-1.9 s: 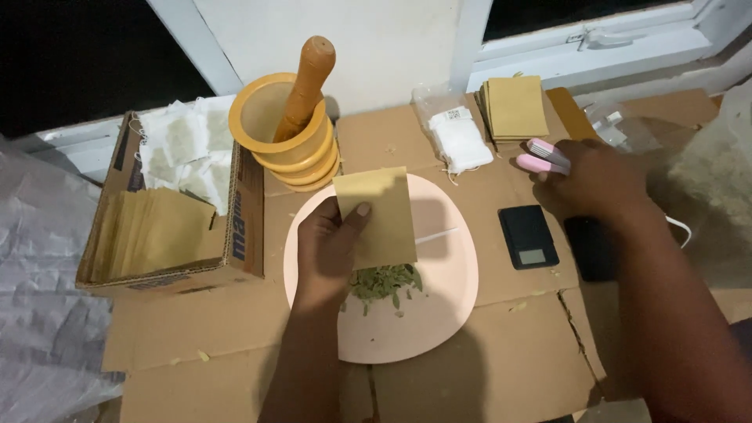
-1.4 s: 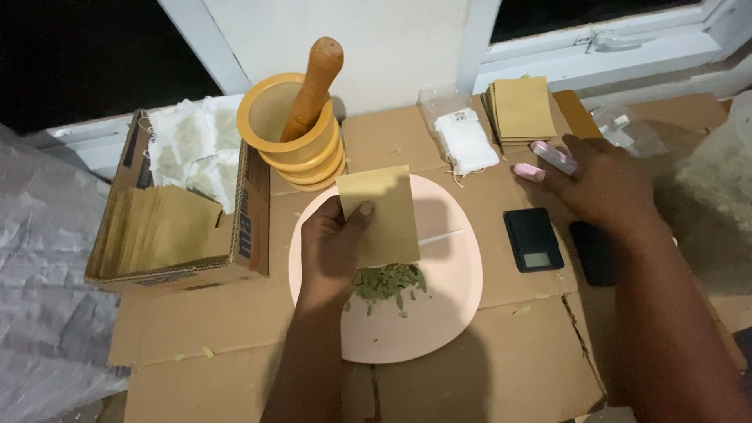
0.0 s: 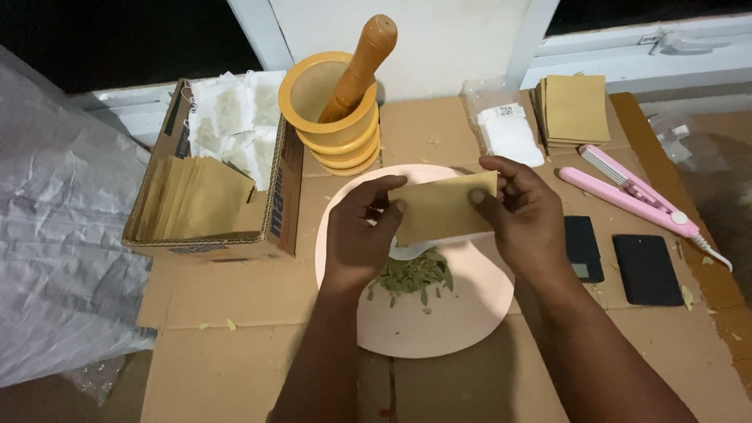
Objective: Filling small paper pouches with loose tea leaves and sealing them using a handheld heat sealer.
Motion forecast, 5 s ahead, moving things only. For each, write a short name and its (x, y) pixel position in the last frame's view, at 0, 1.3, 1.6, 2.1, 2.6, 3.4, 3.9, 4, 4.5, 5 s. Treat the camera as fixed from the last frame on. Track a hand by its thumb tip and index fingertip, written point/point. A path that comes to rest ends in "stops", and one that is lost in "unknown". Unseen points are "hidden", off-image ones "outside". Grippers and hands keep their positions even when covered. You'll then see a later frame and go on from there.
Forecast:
brown paper pouch: (444, 208) (188, 190) (196, 194) hidden hidden hidden hidden hidden hidden hidden
left hand: (396, 204)/(401, 179) (149, 220)/(145, 215) (162, 220)/(166, 215) (187, 236)/(187, 228) (188, 228)/(187, 222) (228, 202)/(234, 170) (242, 192)/(219, 178) (240, 194)/(219, 182) (233, 205)/(239, 181) (240, 210)/(237, 180)

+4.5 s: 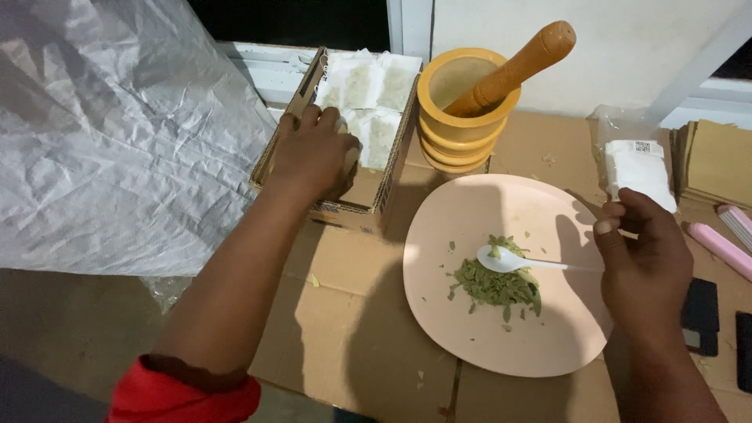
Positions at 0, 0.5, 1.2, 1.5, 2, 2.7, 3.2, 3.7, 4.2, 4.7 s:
left hand: (345, 172)/(353, 151) (349, 179)/(352, 150) (353, 162)/(355, 133) (421, 136)/(414, 120) (463, 213)/(468, 190) (452, 193)/(453, 169) (352, 78)/(348, 42) (352, 103)/(351, 58) (347, 90)/(355, 59) (349, 61)/(345, 51)
right hand: (603, 220)/(623, 195) (604, 220)/(623, 196) (605, 221)/(626, 195) (604, 219)/(623, 196) (598, 225)/(617, 197) (594, 218)/(607, 197) (556, 226)/(565, 204) (558, 231)/(563, 207) (563, 229)/(570, 206) (570, 227)/(577, 205)

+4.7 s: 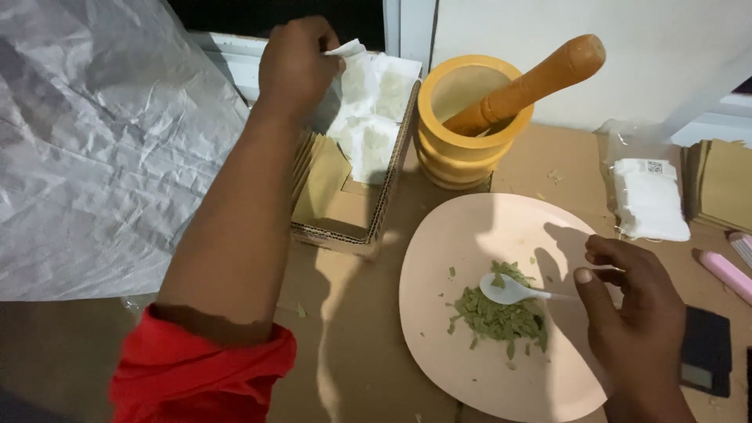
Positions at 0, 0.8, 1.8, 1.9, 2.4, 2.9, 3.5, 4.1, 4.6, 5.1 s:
white filled tea bag: (351, 71) (542, 297) (551, 305) (550, 305) (544, 301) (546, 302) (552, 296) stops
left hand: (339, 66)/(334, 55) (524, 275)/(524, 255) (536, 293)/(546, 269) (540, 298)/(542, 267) (529, 286)/(531, 275) (538, 288)/(545, 281) (541, 295)/(538, 261) (535, 304)/(546, 261) (523, 291)/(531, 275) (528, 302)/(536, 279)
right hand: (585, 268)/(592, 242) (583, 295)/(598, 263) (575, 294)/(571, 278) (571, 294)/(571, 277) (562, 302)/(565, 289) (563, 301)/(560, 301) (575, 295)/(585, 294) (592, 297)/(593, 294) (563, 298)/(576, 300) (570, 297)/(580, 317)

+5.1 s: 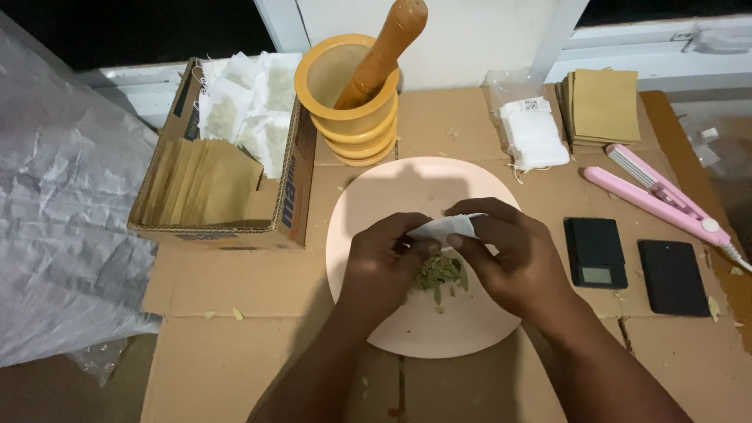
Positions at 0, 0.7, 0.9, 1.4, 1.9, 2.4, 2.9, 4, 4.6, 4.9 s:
white filled tea bag: (444, 229) (442, 231) (438, 241) (446, 240) (434, 239) (429, 231) (427, 215) (436, 226) stops
left hand: (429, 245)/(430, 223) (430, 245)/(431, 222) (434, 248)/(436, 223) (436, 242)/(444, 229) (432, 237)/(431, 228) (420, 229)/(420, 223) (413, 221)/(412, 217) (419, 233)/(423, 219) stops
right hand: (451, 228)/(464, 243) (449, 237)/(460, 240) (444, 248)/(454, 253) (459, 231)/(465, 214) (451, 237)/(453, 202) (453, 236)/(460, 196) (490, 228)/(496, 197) (614, 293)/(625, 277) (625, 293)/(637, 270) (625, 293)/(639, 270)

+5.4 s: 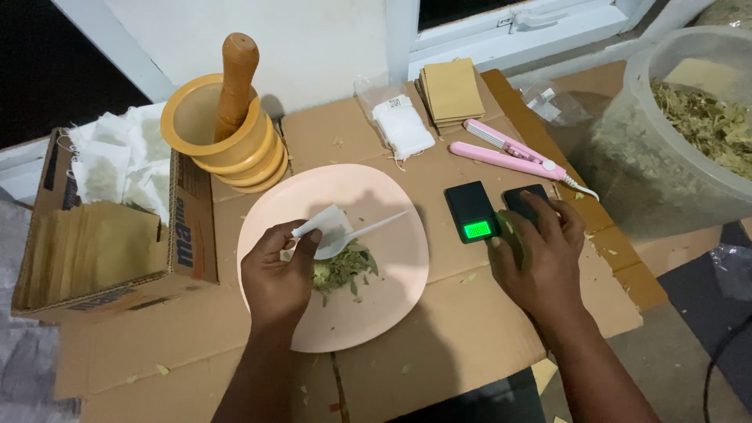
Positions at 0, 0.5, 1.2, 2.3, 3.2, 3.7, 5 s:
white filled tea bag: (327, 227) (328, 228) (327, 227) (326, 228) (364, 241) (469, 185) (466, 195)
left hand: (314, 236)/(313, 223) (312, 235)/(314, 222) (313, 234)/(313, 222) (312, 235)/(311, 220) (343, 245)/(339, 228) (325, 236)/(324, 219) (314, 233)/(312, 217)
right hand: (498, 235)/(502, 211) (499, 234)/(503, 213) (498, 234)/(503, 212) (499, 233)/(504, 214) (383, 228)/(381, 215) (489, 167)/(489, 156) (510, 174)/(511, 161)

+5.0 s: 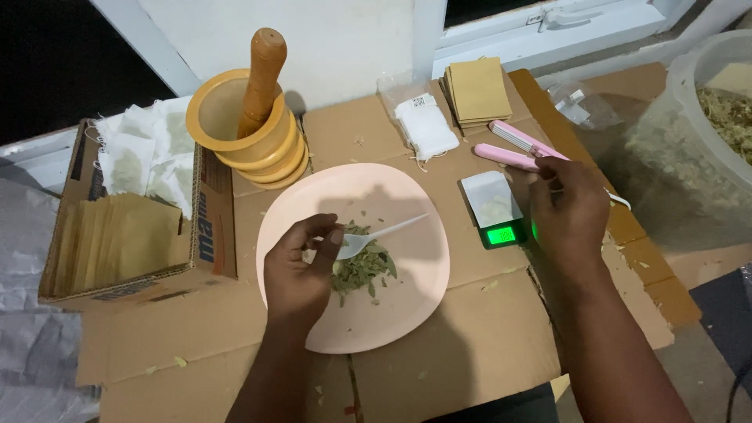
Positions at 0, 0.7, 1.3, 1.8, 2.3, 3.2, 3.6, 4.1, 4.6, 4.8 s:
left hand: (334, 234)/(332, 218) (319, 227)/(316, 215) stops
right hand: (537, 179)/(539, 165) (544, 173)/(543, 160) (544, 173)/(543, 161) (545, 174)/(543, 160) (546, 173)/(544, 162) (546, 174)/(543, 161) (547, 174)/(545, 160) (548, 174)/(546, 160) (526, 173)/(529, 166) (511, 170)/(514, 162)

